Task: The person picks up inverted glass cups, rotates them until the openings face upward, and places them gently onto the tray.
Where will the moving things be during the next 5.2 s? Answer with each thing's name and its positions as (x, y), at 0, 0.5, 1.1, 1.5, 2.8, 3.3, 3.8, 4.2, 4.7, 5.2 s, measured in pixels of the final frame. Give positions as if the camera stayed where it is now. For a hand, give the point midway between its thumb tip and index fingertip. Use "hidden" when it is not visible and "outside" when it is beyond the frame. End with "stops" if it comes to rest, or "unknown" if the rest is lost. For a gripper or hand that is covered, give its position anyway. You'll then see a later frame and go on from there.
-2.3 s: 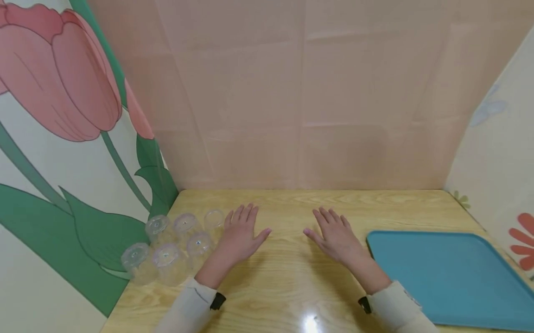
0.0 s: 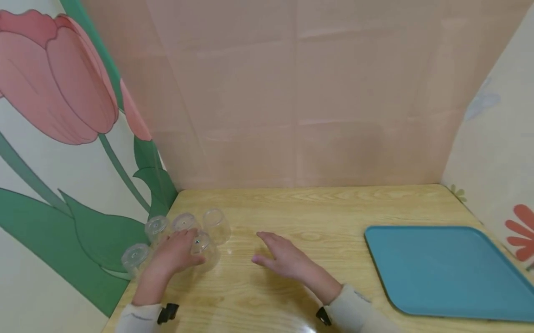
clear faceted glass cup: (204, 251) (205, 251) (218, 234) (232, 224) (265, 222) (286, 229) (308, 233) (331, 233) (357, 230) (388, 230)
left hand: (210, 246) (211, 248) (224, 230) (234, 221) (256, 230) (245, 223) (235, 217) (235, 213) (231, 214) (228, 216)
right hand: (264, 245) (256, 249) (255, 243) (260, 228) (283, 221) (299, 228) (322, 231) (343, 231) (371, 229) (405, 227)

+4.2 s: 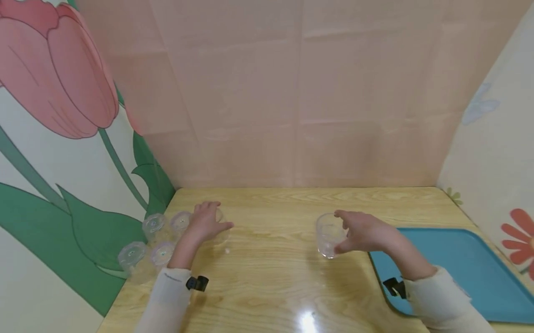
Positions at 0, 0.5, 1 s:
clear faceted glass cup: (332, 235) (358, 233) (388, 233)
right hand: (344, 233) (372, 232) (405, 231)

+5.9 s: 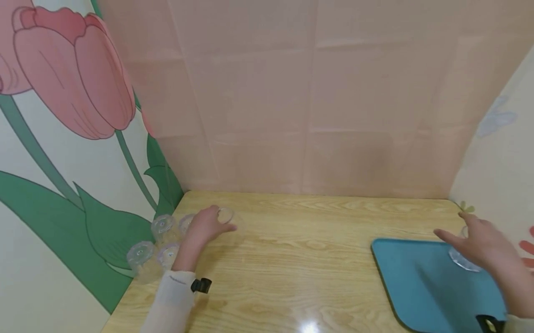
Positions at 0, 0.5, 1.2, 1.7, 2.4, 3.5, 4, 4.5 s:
clear smooth glass cup: (228, 222) (239, 219) (252, 216) (266, 219) (284, 220) (303, 223) (301, 225) (307, 223)
left hand: (238, 219) (248, 217) (259, 214) (272, 217) (282, 217) (301, 225) stops
right hand: (460, 222) (426, 215) (383, 216) (357, 221) (336, 223) (320, 227) (320, 227) (329, 224)

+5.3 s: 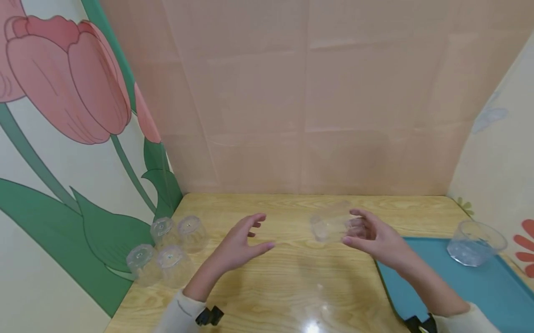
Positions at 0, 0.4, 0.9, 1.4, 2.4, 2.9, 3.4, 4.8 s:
clear smooth glass cup: (333, 222) (351, 227) (383, 231) (410, 233) (431, 240) stops
left hand: (280, 230) (268, 228) (251, 223) (237, 222) (214, 224) (206, 223) (199, 226) (198, 231)
right hand: (357, 222) (373, 229) (403, 230) (430, 233) (452, 241) stops

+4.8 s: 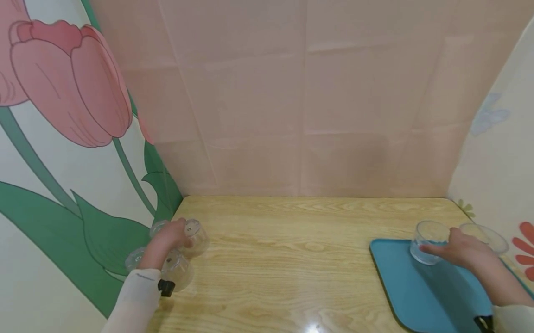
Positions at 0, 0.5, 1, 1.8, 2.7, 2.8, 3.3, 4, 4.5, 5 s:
clear faceted glass cup: (194, 237) (195, 236) (197, 235) (207, 222) (235, 216) (238, 217) (259, 226) (280, 232) (292, 236) (296, 237)
left hand: (198, 233) (199, 234) (201, 230) (214, 220) (237, 217) (240, 218) (258, 226) (281, 234) (293, 238) (297, 240)

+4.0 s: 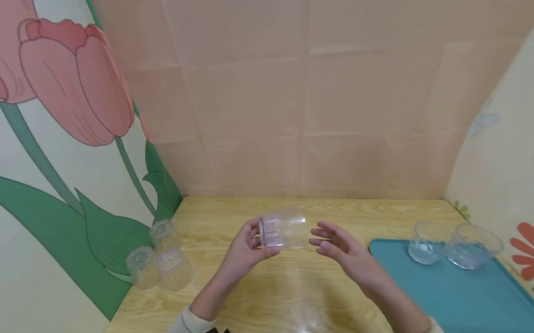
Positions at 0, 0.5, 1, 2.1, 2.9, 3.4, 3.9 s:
clear faceted glass cup: (283, 229) (295, 234) (299, 234) (309, 238) (339, 243) (367, 247) (392, 252)
left hand: (282, 233) (294, 237) (299, 239) (303, 246) (279, 248) (254, 247) (230, 248)
right hand: (328, 234) (318, 237) (317, 239) (333, 240) (363, 243) (392, 247) (419, 251)

